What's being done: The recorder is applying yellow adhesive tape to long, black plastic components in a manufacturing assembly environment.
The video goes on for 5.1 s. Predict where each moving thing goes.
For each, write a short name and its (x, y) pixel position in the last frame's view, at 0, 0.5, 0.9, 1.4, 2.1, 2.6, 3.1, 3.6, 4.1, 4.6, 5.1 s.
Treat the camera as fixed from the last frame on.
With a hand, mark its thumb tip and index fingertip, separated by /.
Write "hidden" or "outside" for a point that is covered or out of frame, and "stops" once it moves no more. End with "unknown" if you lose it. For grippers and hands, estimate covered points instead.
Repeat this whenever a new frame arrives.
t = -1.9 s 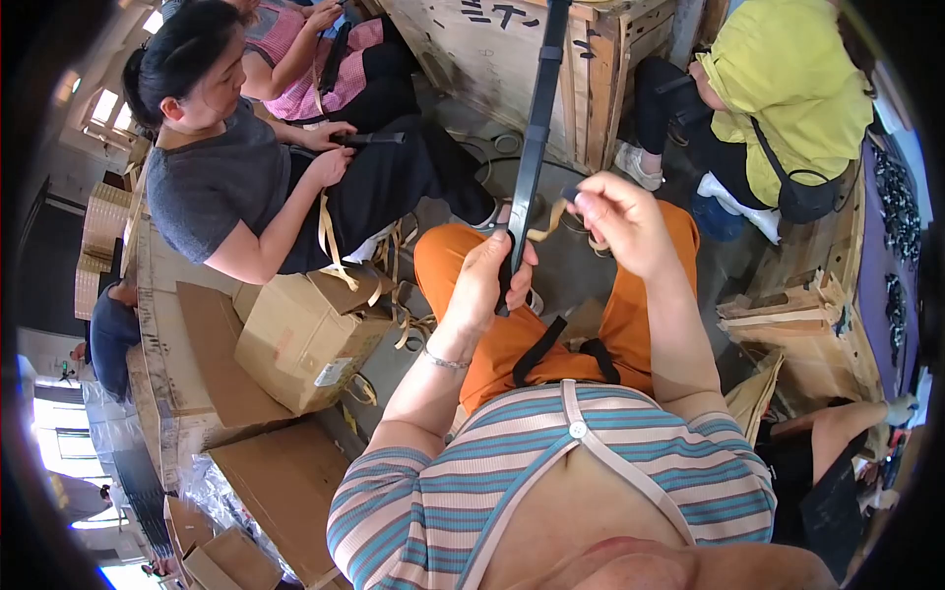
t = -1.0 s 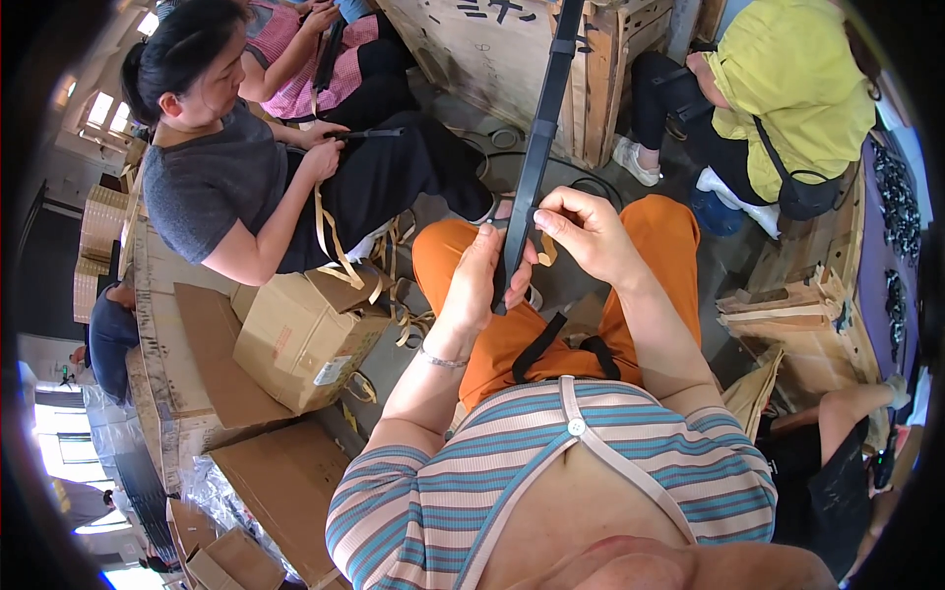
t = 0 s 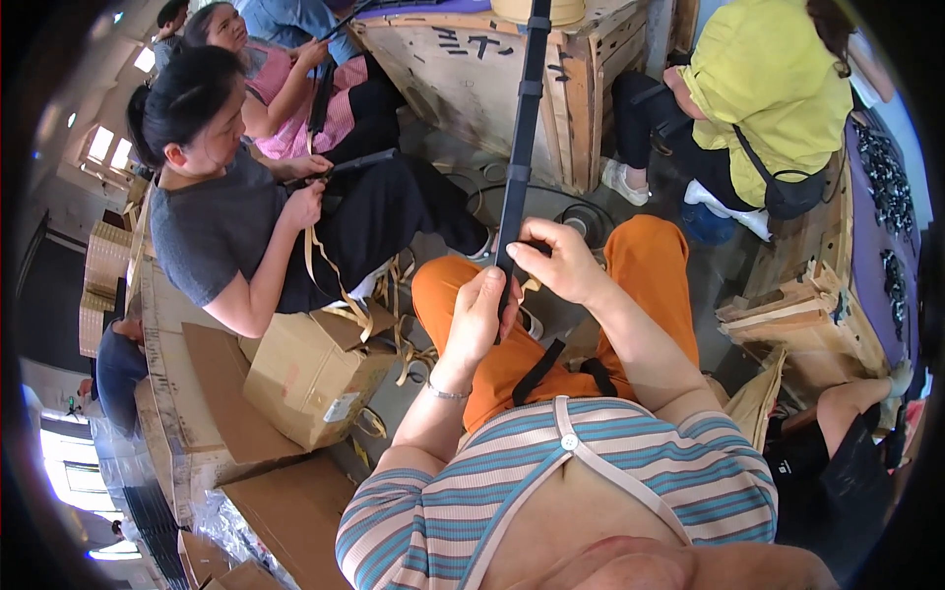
long black plastic bar: (521, 155) (559, 99) (527, 130) (543, 137) (484, 151) (432, 157) (459, 153) (501, 137) (507, 150) (479, 150) (498, 156)
black tape strip with yellow backing: (530, 280) (530, 274) (529, 268) (553, 266) (547, 269) (539, 277) (527, 277) (515, 278) (523, 271) (499, 258) (499, 288)
left hand: (490, 265)/(516, 295) (513, 277)/(516, 281) (511, 269)/(512, 274) (497, 267)/(520, 285) (442, 263)/(473, 289) (432, 317)/(428, 326) (445, 321)/(445, 328) (473, 297)/(477, 326) (460, 241)/(493, 278) (456, 236)/(485, 271) (466, 245)/(490, 281)
right hand: (512, 249)/(518, 254) (512, 249)/(516, 249) (534, 243)/(544, 244) (560, 247)/(568, 260) (555, 248)/(560, 257) (548, 256)/(557, 267) (515, 254)/(518, 264) (487, 264)/(481, 248) (509, 270)/(535, 248) (501, 261)/(508, 249) (496, 251)/(493, 251)

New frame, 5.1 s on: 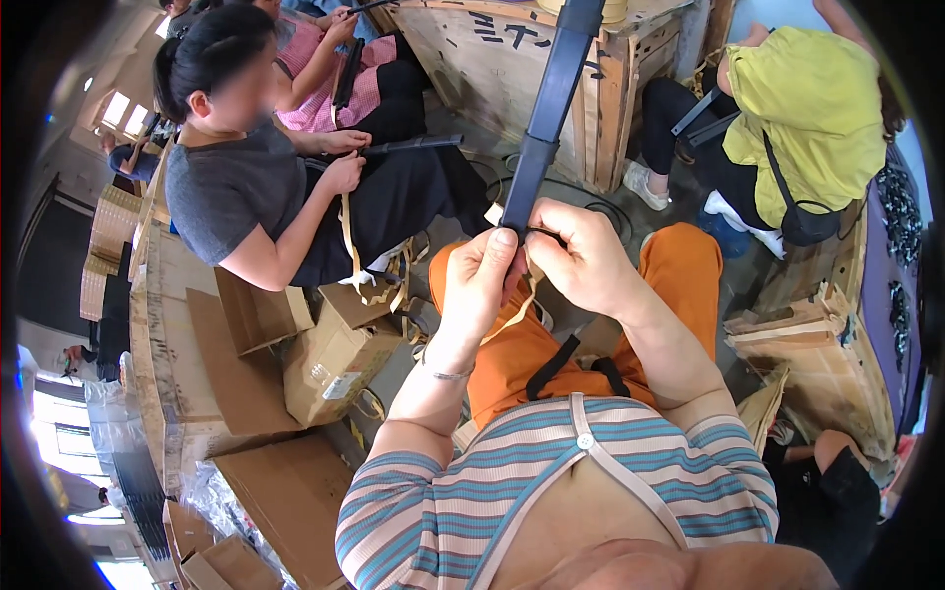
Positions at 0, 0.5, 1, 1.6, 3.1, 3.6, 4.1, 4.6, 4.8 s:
long black plastic bar: (542, 140) (534, 139) (547, 129) (509, 79) hidden hidden outside stops
black tape strip with yellow backing: (532, 273) (507, 201) (519, 203) (592, 222) (579, 203) (575, 199) (569, 208) (579, 204) (587, 204)
left hand: (503, 226)/(522, 265) (500, 221)/(531, 294) (516, 217)/(534, 275) (497, 155)/(517, 172) outside outside outside outside (540, 19)/(566, 31)
right hand: (532, 235)/(528, 235) (560, 214)/(525, 201) (552, 237)/(529, 201) (590, 246)/(584, 234) (588, 219)/(582, 219) (582, 213)/(577, 214) (573, 218)/(574, 221) (583, 211)/(586, 214) (589, 215)/(593, 223)

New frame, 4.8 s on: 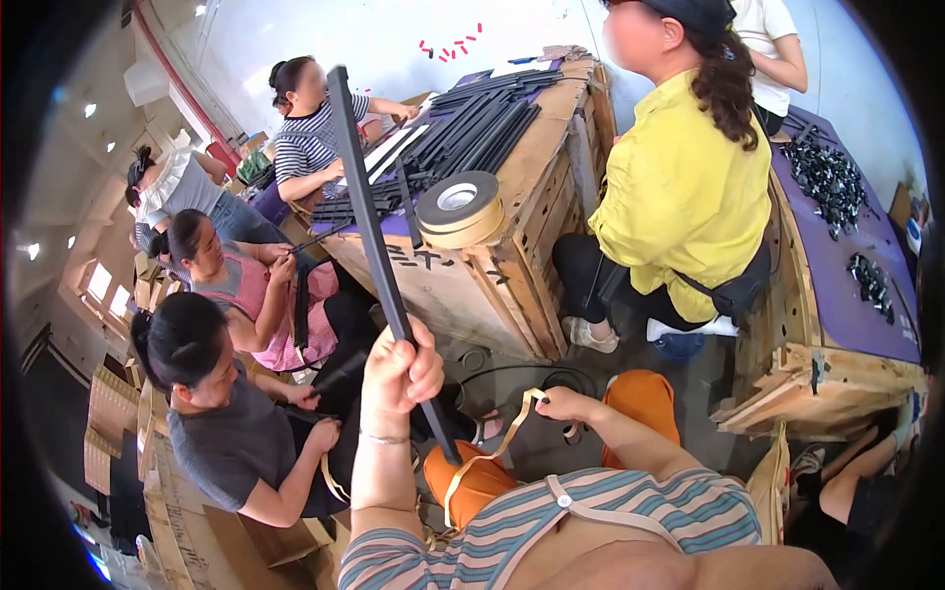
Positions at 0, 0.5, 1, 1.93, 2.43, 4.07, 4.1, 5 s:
long black plastic bar: (380, 265) (333, 416) (446, 438) (476, 442) (465, 453) (461, 446) (461, 446) (471, 443)
black tape strip with yellow backing: (533, 397) (498, 420) (487, 474) (518, 431) (494, 427) (483, 449) (483, 449) (481, 435)
left hand: (397, 347)/(424, 339) (388, 489)/(392, 478) (468, 459)/(461, 463) (484, 462)/(486, 463) (468, 470)/(475, 470) (466, 456)/(470, 460) (466, 456)/(471, 460) (483, 454)/(483, 456)
right hand: (537, 407)/(544, 409) (507, 443)/(505, 439) (494, 497)/(494, 490) (538, 417)/(547, 429) (488, 406)/(488, 407) (467, 428)/(473, 428) stops

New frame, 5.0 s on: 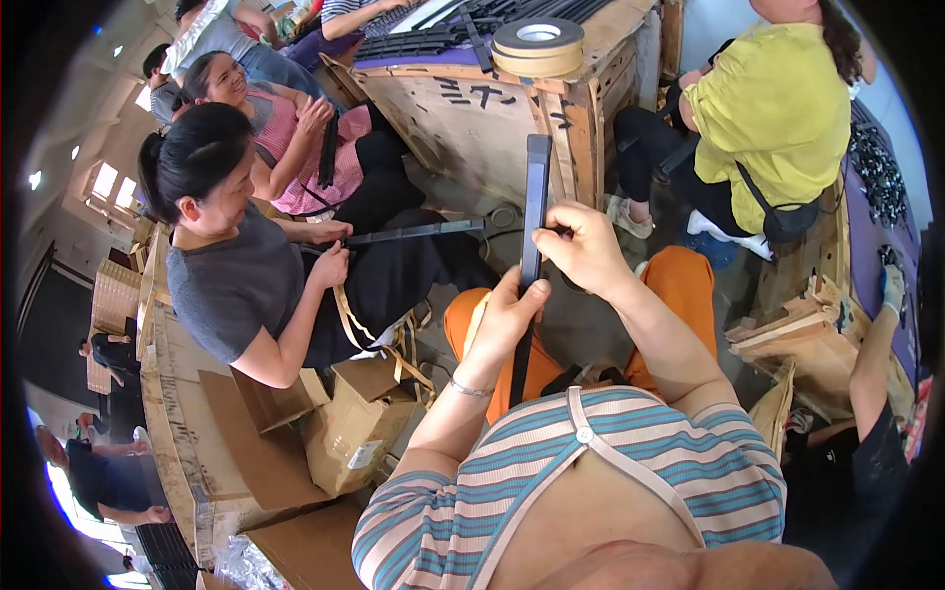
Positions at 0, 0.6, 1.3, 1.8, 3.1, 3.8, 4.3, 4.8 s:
long black plastic bar: (530, 265) (507, 279) (504, 275) (511, 274) (515, 283) (554, 316) (524, 273) (542, 302)
black tape strip with yellow backing: (549, 251) (565, 267) (567, 266) (582, 270) (553, 293) (504, 296) (505, 226) (537, 200)
left hand: (542, 279)/(540, 284) (499, 282)/(521, 292) (496, 275)/(517, 283) (499, 272)/(522, 280) (499, 278)/(532, 306) (530, 307)/(538, 356) (501, 267)/(516, 317) (512, 348)/(538, 374)
right hand: (537, 235)/(546, 236) (560, 243)/(559, 244) (561, 243)/(559, 245) (579, 248)/(575, 254) (546, 267)/(541, 258) (518, 268)/(510, 275) (526, 249)/(505, 239) (572, 221)/(552, 206)

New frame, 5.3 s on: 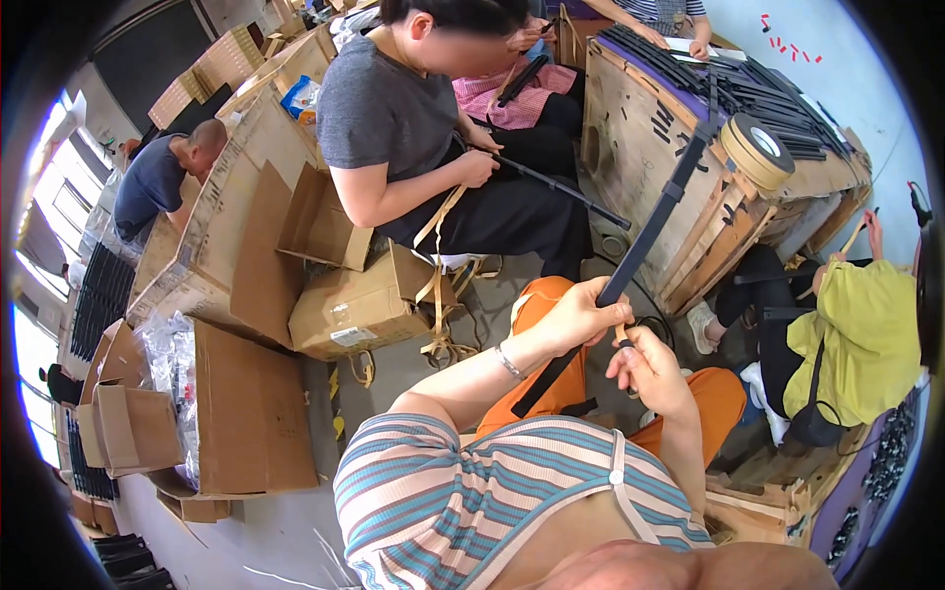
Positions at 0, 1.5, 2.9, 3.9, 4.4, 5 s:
long black plastic bar: (628, 265) (664, 272) (662, 275) (658, 265) (642, 259) (632, 257)
black tape strip with yellow backing: (622, 338) (662, 319) (655, 306) (670, 313) (658, 307) (659, 313)
left hand: (630, 305)/(625, 306) (637, 299)/(637, 323) (640, 303)/(632, 326) (614, 301)/(624, 323) (603, 289)/(617, 311) (609, 300)/(596, 280)
right hand: (626, 349)/(615, 343) (679, 283)/(670, 291) (668, 281)/(658, 285) (682, 293)/(670, 299) (671, 287)/(664, 294) (671, 308)/(674, 314)

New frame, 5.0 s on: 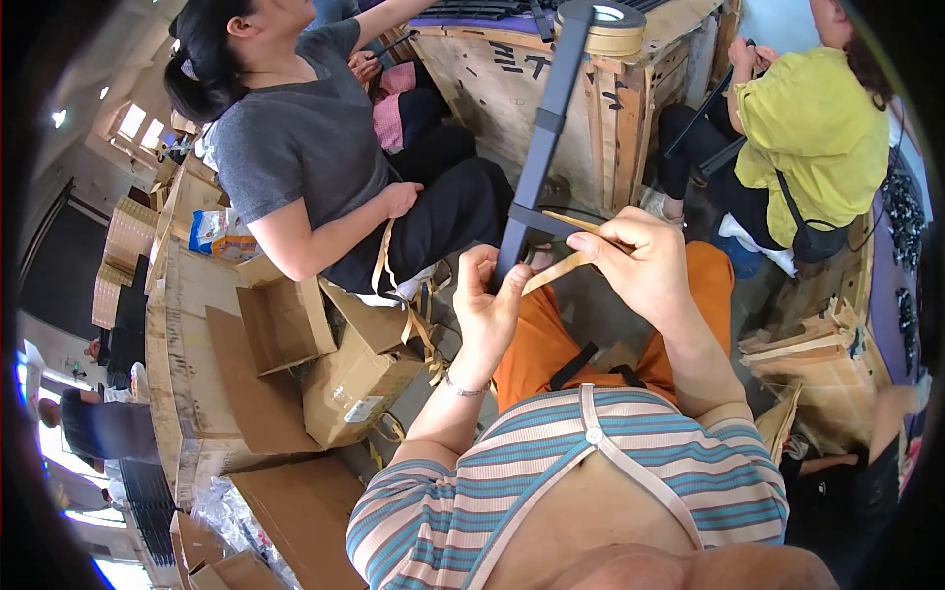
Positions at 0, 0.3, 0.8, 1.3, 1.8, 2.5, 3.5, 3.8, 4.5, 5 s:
long black plastic bar: (523, 211) (498, 209) (514, 210) (545, 213) (557, 209) (578, 206) (525, 172) (500, 181) (560, 197) (564, 198)
black tape strip with yellow backing: (573, 251) (588, 256) (594, 257) (585, 230) (532, 237) (562, 200) (571, 257) (569, 270) (569, 237) (570, 244)
left hand: (525, 264)/(501, 254) (491, 266)/(503, 264) (486, 270)/(522, 284) (515, 265)/(545, 283) (536, 261)/(557, 277) (539, 248)/(566, 290) (554, 233)/(547, 235) (547, 237)/(529, 236) (556, 255)/(560, 273) (559, 259)/(563, 277)
right hand: (580, 239)/(590, 242) (587, 242)/(593, 241) (588, 240)/(592, 238) (571, 236)/(571, 222) (574, 226)/(564, 225) (586, 211)/(567, 213) (591, 276)/(572, 256) (585, 289)/(590, 298) (580, 229)/(578, 237) (577, 233)/(576, 242)

